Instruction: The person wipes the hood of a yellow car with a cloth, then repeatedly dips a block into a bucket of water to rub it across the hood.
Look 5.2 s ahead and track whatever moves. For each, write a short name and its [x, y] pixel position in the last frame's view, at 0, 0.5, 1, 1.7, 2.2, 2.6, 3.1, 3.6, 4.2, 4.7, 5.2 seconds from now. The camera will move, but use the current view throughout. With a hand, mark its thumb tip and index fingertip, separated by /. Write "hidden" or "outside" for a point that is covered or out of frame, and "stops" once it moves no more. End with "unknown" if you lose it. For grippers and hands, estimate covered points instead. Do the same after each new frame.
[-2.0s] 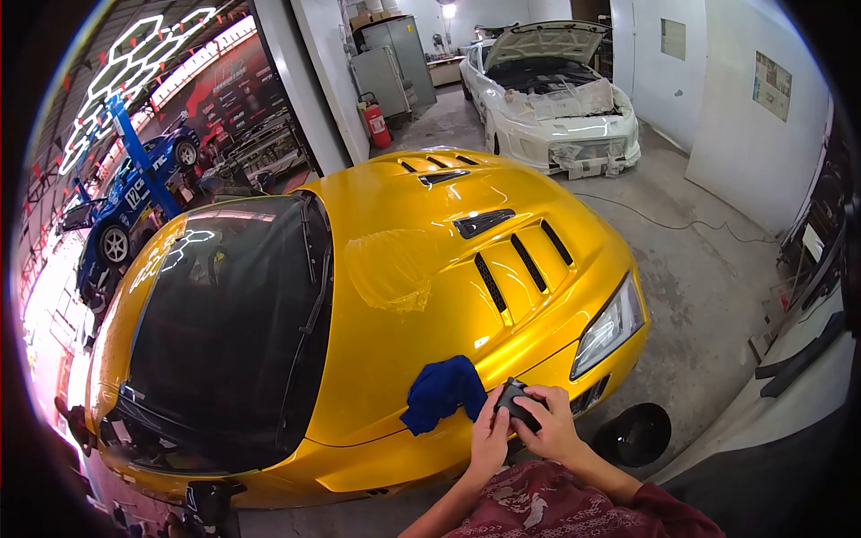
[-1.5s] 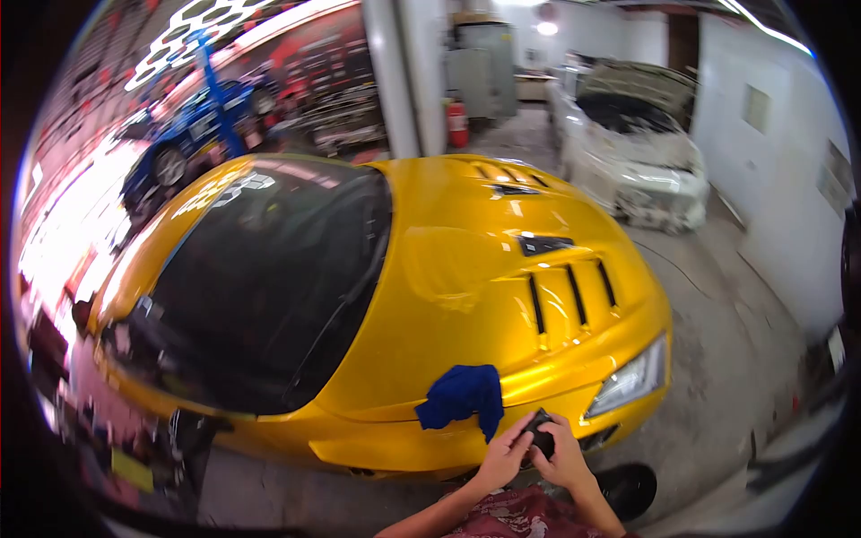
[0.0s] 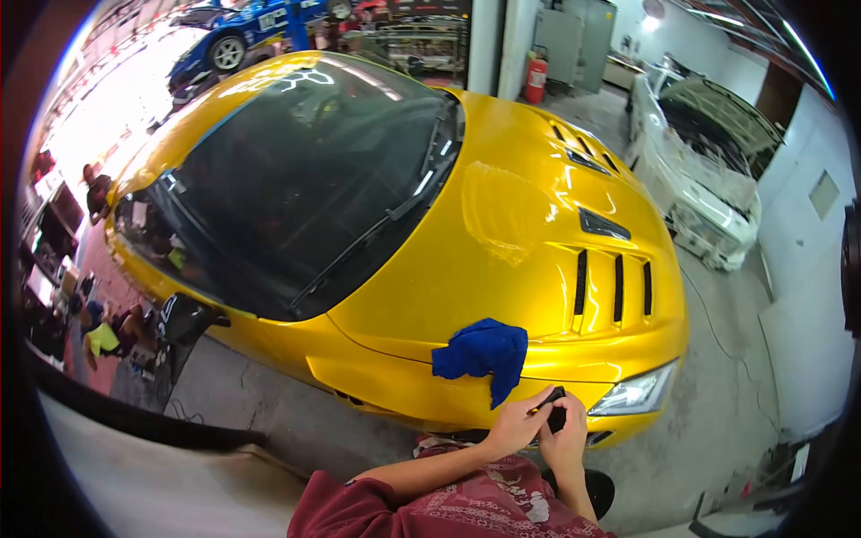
black sanding block: [554, 409] [526, 365] [509, 225] [487, 195] [486, 203] [480, 179] [475, 183] [472, 172] [468, 212] [490, 242] [496, 218]
left hand: [551, 407]/[551, 385] [522, 362]/[524, 344] [453, 192]/[449, 186] [441, 184]/[439, 185] stops
right hand: [543, 417]/[559, 404] [518, 374]/[527, 355] [503, 230]/[509, 218] [489, 200]/[486, 191] [489, 208]/[485, 199] [479, 181]/[477, 174] [475, 183]/[475, 178] [470, 172]/[470, 168] [470, 216]/[466, 206] [494, 249]/[487, 237] [497, 222]/[495, 213]

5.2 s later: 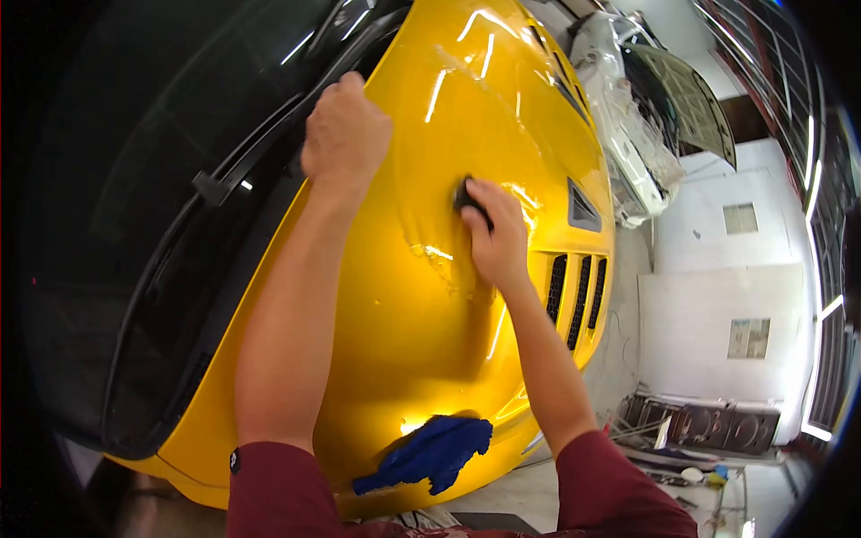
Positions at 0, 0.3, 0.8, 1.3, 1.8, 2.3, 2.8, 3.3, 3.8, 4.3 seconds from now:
black sanding block: [471, 202] [468, 255] [513, 194] [526, 137] [505, 133] [488, 146] [471, 191] [468, 189] [471, 115] [447, 56]
right hand: [469, 212]/[470, 190] [464, 269]/[470, 241] [510, 208]/[519, 188] [521, 147]/[525, 132] [506, 141]/[508, 124] [493, 161]/[492, 141] [480, 208]/[470, 183] [469, 199]/[461, 176] [476, 124]/[469, 104] [449, 66]/[445, 50]

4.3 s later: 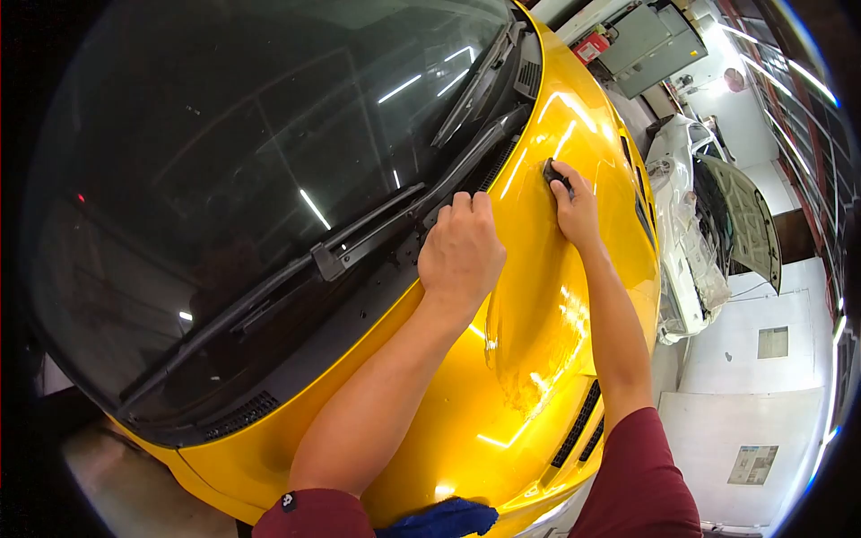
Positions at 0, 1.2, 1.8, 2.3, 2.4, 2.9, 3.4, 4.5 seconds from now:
black sanding block: [557, 178] [533, 344] [567, 295] [568, 317] [540, 361] [565, 340] [599, 281] [579, 259]
right hand: [556, 188]/[556, 170] [534, 356]/[534, 338] [558, 307]/[567, 288] [562, 330]/[573, 314] [530, 377]/[544, 358] [554, 353]/[566, 337] [587, 292]/[597, 275] [577, 276]/[580, 258]

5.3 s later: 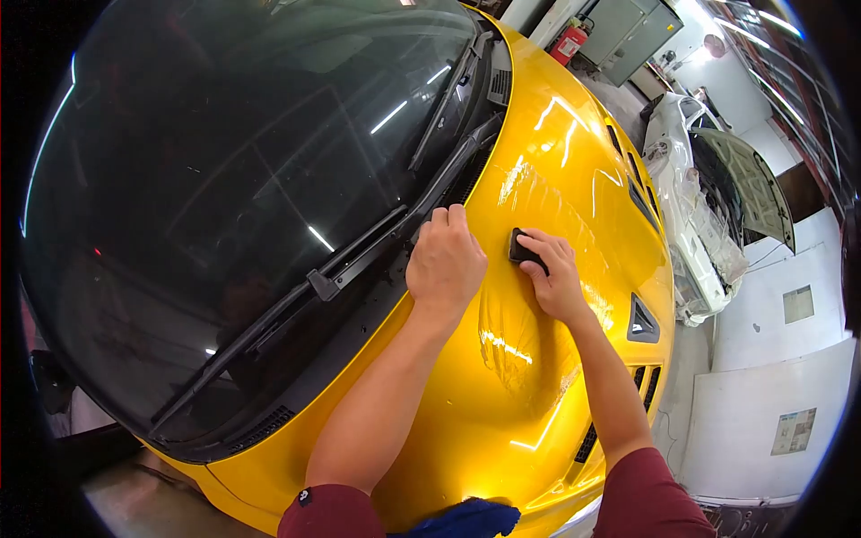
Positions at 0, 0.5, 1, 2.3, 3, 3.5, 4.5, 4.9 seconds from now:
black sanding block: [527, 250] [505, 299] [585, 444] outside outside hidden outside outside
blue microfiber cloth: [468, 521] [468, 521] [468, 521] outside outside outside outside outside
left hand: [461, 228]/[458, 220] [460, 225]/[454, 217] [463, 226]/[455, 216] outside outside outside outside outside
right hand: [526, 252]/[524, 231] [513, 316]/[507, 294] [580, 459]/[588, 434] outside outside unknown

